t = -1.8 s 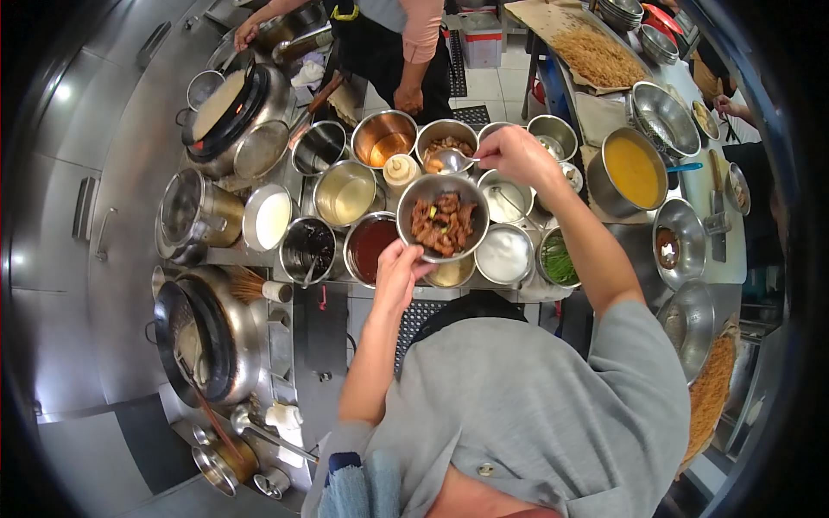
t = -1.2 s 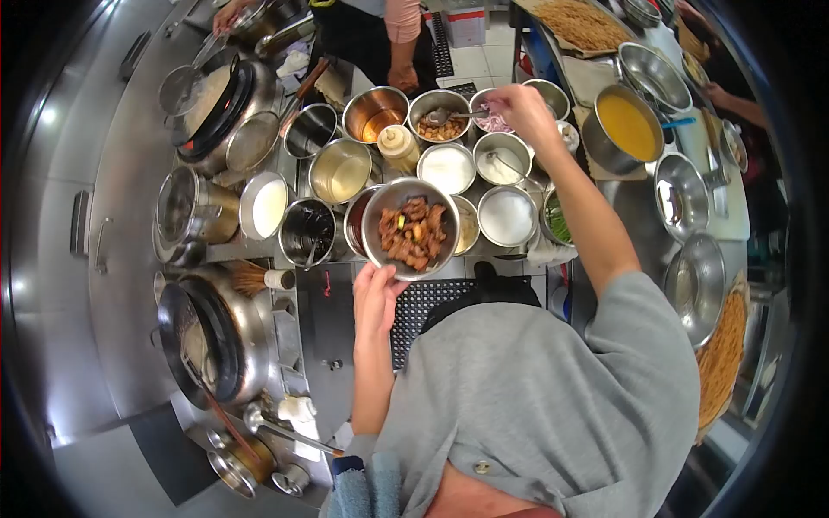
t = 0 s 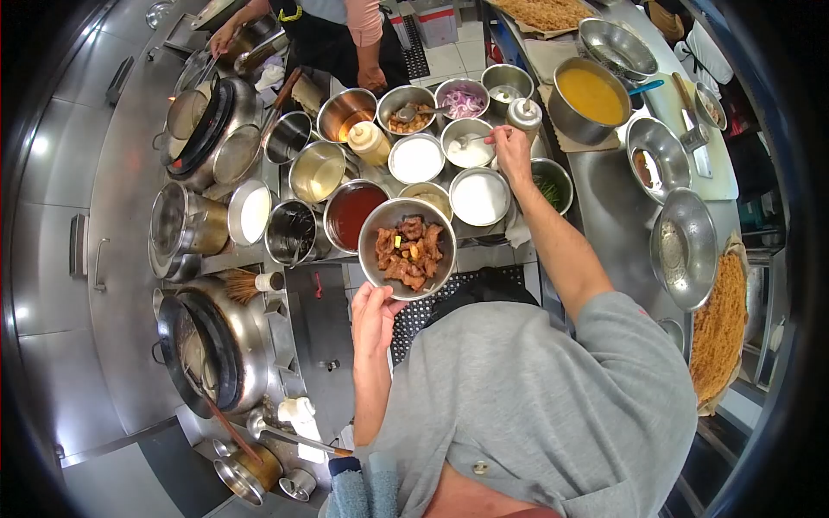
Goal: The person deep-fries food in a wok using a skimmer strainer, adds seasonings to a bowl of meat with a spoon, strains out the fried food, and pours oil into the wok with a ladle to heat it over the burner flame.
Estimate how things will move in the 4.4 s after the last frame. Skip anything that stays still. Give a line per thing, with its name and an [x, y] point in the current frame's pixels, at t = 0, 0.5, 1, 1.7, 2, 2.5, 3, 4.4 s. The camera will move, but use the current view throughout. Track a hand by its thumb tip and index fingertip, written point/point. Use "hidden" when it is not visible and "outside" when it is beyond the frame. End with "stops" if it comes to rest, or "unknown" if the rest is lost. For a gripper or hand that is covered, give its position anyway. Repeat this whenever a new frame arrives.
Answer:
steel bowl of meat: [407, 249] [409, 238] [423, 214] [383, 268] [384, 265] [397, 248] [358, 297] [387, 269]
long steel seasoning spoon: [475, 139] [477, 135] [473, 178] [419, 160] [427, 157] [445, 163] [429, 213] [423, 219]
left hand: [387, 290]/[391, 279] [389, 276]/[393, 266] [403, 246]/[406, 242] [372, 305]/[374, 296] [372, 299]/[374, 297] [381, 281]/[386, 277] [352, 328]/[352, 324] [373, 299]/[378, 293]
right hand: [497, 128]/[492, 134] [517, 130]/[505, 133] [520, 152]/[508, 151] [434, 147]/[434, 152] [456, 139]/[450, 145] [477, 143]/[473, 149] [442, 201]/[443, 203] [459, 196]/[453, 204]

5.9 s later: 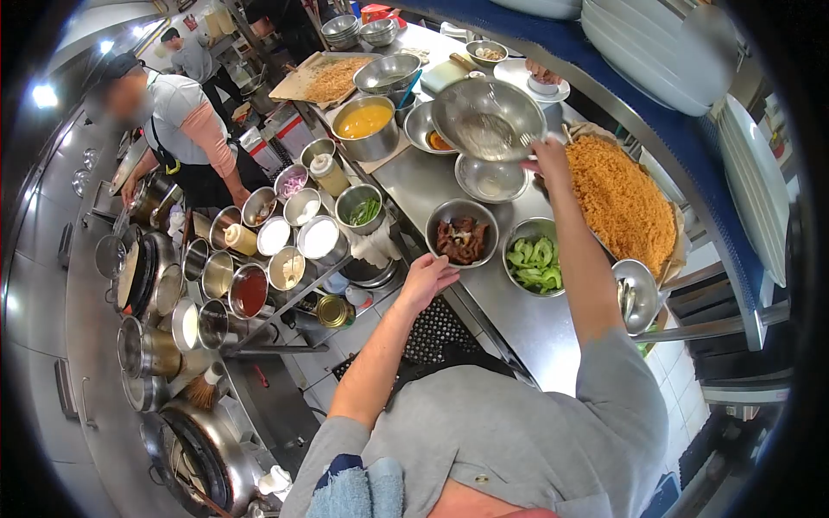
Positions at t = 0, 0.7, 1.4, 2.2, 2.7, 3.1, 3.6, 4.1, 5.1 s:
steel bowl of meat: [461, 234] [474, 214] stops
steel colander bowl: [488, 119] [438, 114] stops
wooden-handled skimmer: [189, 482] [189, 482] [189, 482] [179, 484] [163, 488] [178, 497] [160, 470] [154, 491] [180, 473]
metal-handled mesh strainer: [131, 346] [131, 346] [131, 346] [131, 346] [131, 346] [131, 346] [131, 346] [122, 402] [146, 438]
left hand: [444, 258]/[448, 258] [465, 246]/[458, 231] [263, 404]/[262, 393] outside outside [210, 505]/[210, 507] [203, 500]/[203, 502] [198, 517]/outside [190, 497]/[195, 498]
right hand: [532, 141]/[530, 143] [532, 175]/[537, 177] [326, 258]/[314, 244] [277, 452]/[279, 450] [332, 333]/[335, 332] [241, 323]/[238, 325] [137, 314]/[146, 318] [137, 378]/[133, 379] [163, 406]/[158, 410]

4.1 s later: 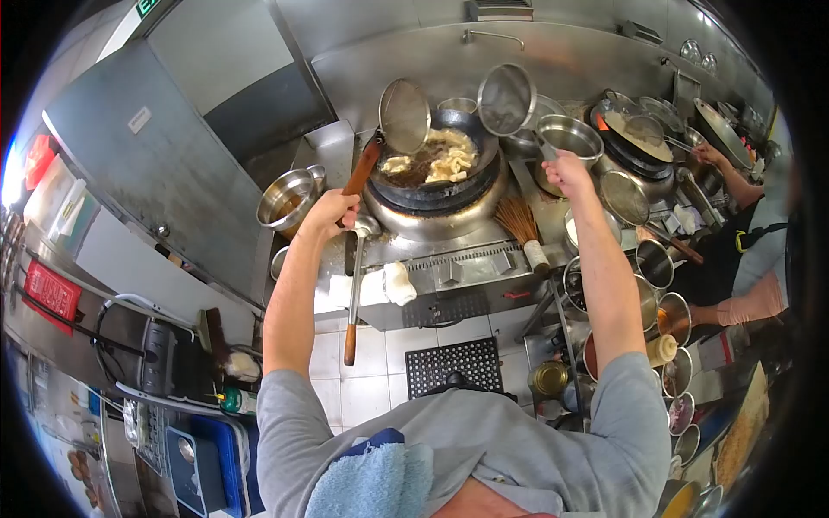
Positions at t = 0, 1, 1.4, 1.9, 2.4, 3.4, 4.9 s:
wooden-handled skimmer: [395, 126] [425, 166] [426, 158] [386, 159] [433, 164] [404, 150] hidden
metal-handled mesh strainer: [508, 101] [470, 125] [436, 118] [463, 121] [455, 128] [568, 129] [563, 125]
left hand: [359, 199]/[355, 199] [388, 191]/[386, 197] [382, 187]/[380, 191] [348, 199]/[351, 206] [379, 193]/[387, 200] [400, 232]/[401, 234] unknown
right hand: [551, 162]/[548, 150] [514, 193]/[508, 179] [489, 199]/[485, 179] [520, 195]/[516, 176] [487, 226]/[490, 200] [597, 186]/[591, 188] unknown

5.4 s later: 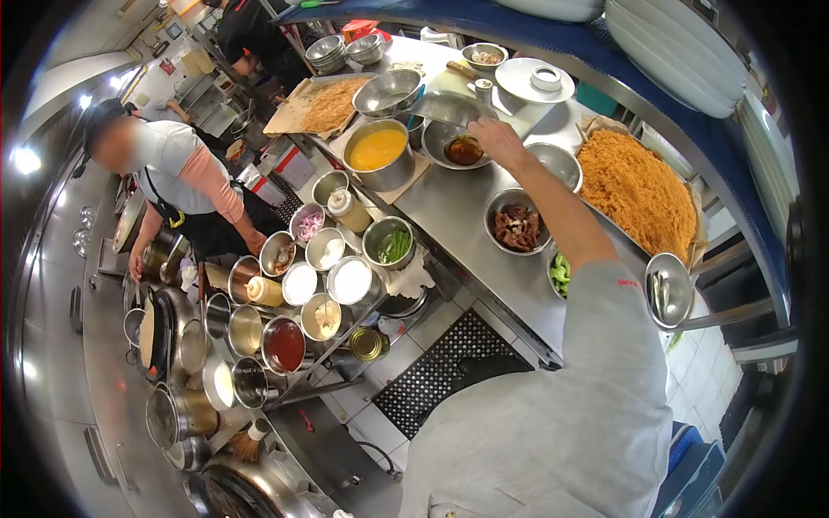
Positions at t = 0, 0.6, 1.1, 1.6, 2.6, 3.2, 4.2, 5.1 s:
steel colander bowl: hidden [318, 242] [190, 513] outside [434, 231] [457, 142] hidden hidden

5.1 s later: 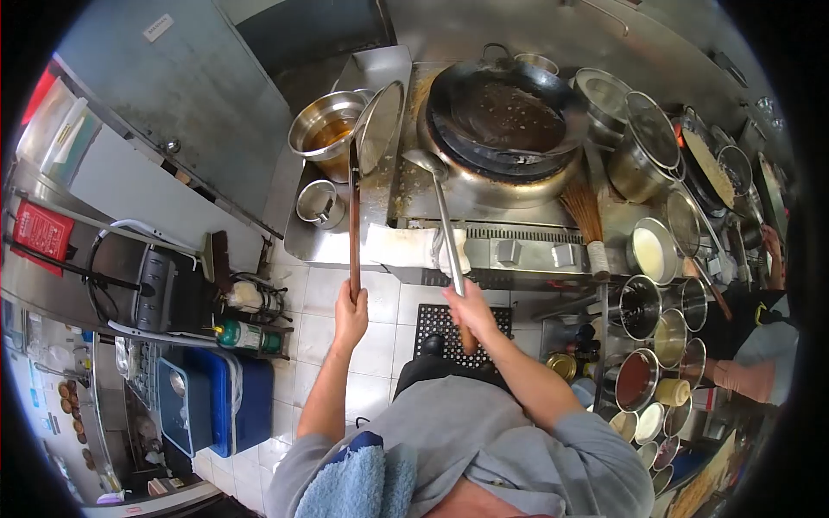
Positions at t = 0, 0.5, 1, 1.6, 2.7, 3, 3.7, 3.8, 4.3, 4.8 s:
wooden-handled skimmer: [370, 142] [408, 192] stops
metal-handled mesh strainer: [653, 131] [653, 131] [653, 131] [653, 131] [653, 133] [664, 145] [659, 140] stops
long steel ladle: [446, 231] [547, 156] [546, 125] [552, 110] [713, 174] [717, 172] [691, 144] [664, 130] [567, 136] [579, 113]
left hand: [363, 290]/[358, 281] [390, 305]/[389, 308] [414, 265]/[405, 253] [464, 259]/[441, 241] [728, 219]/[738, 231] [737, 241]/[738, 241] [711, 253]/[714, 266] [683, 260]/[683, 270] [446, 255]/[426, 239] [464, 249]/[447, 239]
right hand: [446, 290]/[452, 292] [557, 233]/[558, 217] [550, 153]/[555, 156] [580, 105]/[584, 117] [726, 196]/[727, 200] [729, 191]/[730, 198] [704, 177]/[699, 169] [681, 167]/[675, 157] [575, 163]/[575, 163] [610, 106]/[609, 112]

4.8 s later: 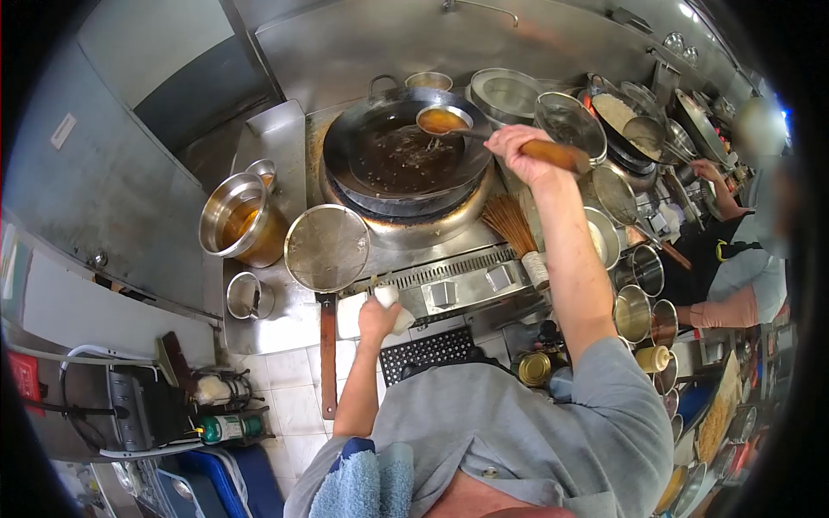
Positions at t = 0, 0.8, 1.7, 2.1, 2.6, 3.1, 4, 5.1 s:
long steel ladle: [479, 136] [611, 152] [453, 188] [440, 195] [460, 175] [437, 191] [613, 141] [467, 167]
folded white cloth: [392, 307] [382, 311] [381, 349] [387, 352] [387, 352] [391, 356] [400, 335] [390, 344]
left hand: [397, 306]/[378, 299] [364, 300]/[401, 279] [374, 347]/[392, 315] [380, 351]/[399, 319] [374, 345]/[408, 327] [377, 345]/[410, 329] [388, 322]/[430, 309] [380, 336]/[405, 327]
right hand: [510, 124]/[511, 131] [621, 175]/[624, 179] [504, 232]/[487, 209] [496, 238]/[476, 212] [489, 206]/[484, 198] [473, 178]/[474, 187] [626, 147]/[634, 155] [487, 176]/[492, 178]

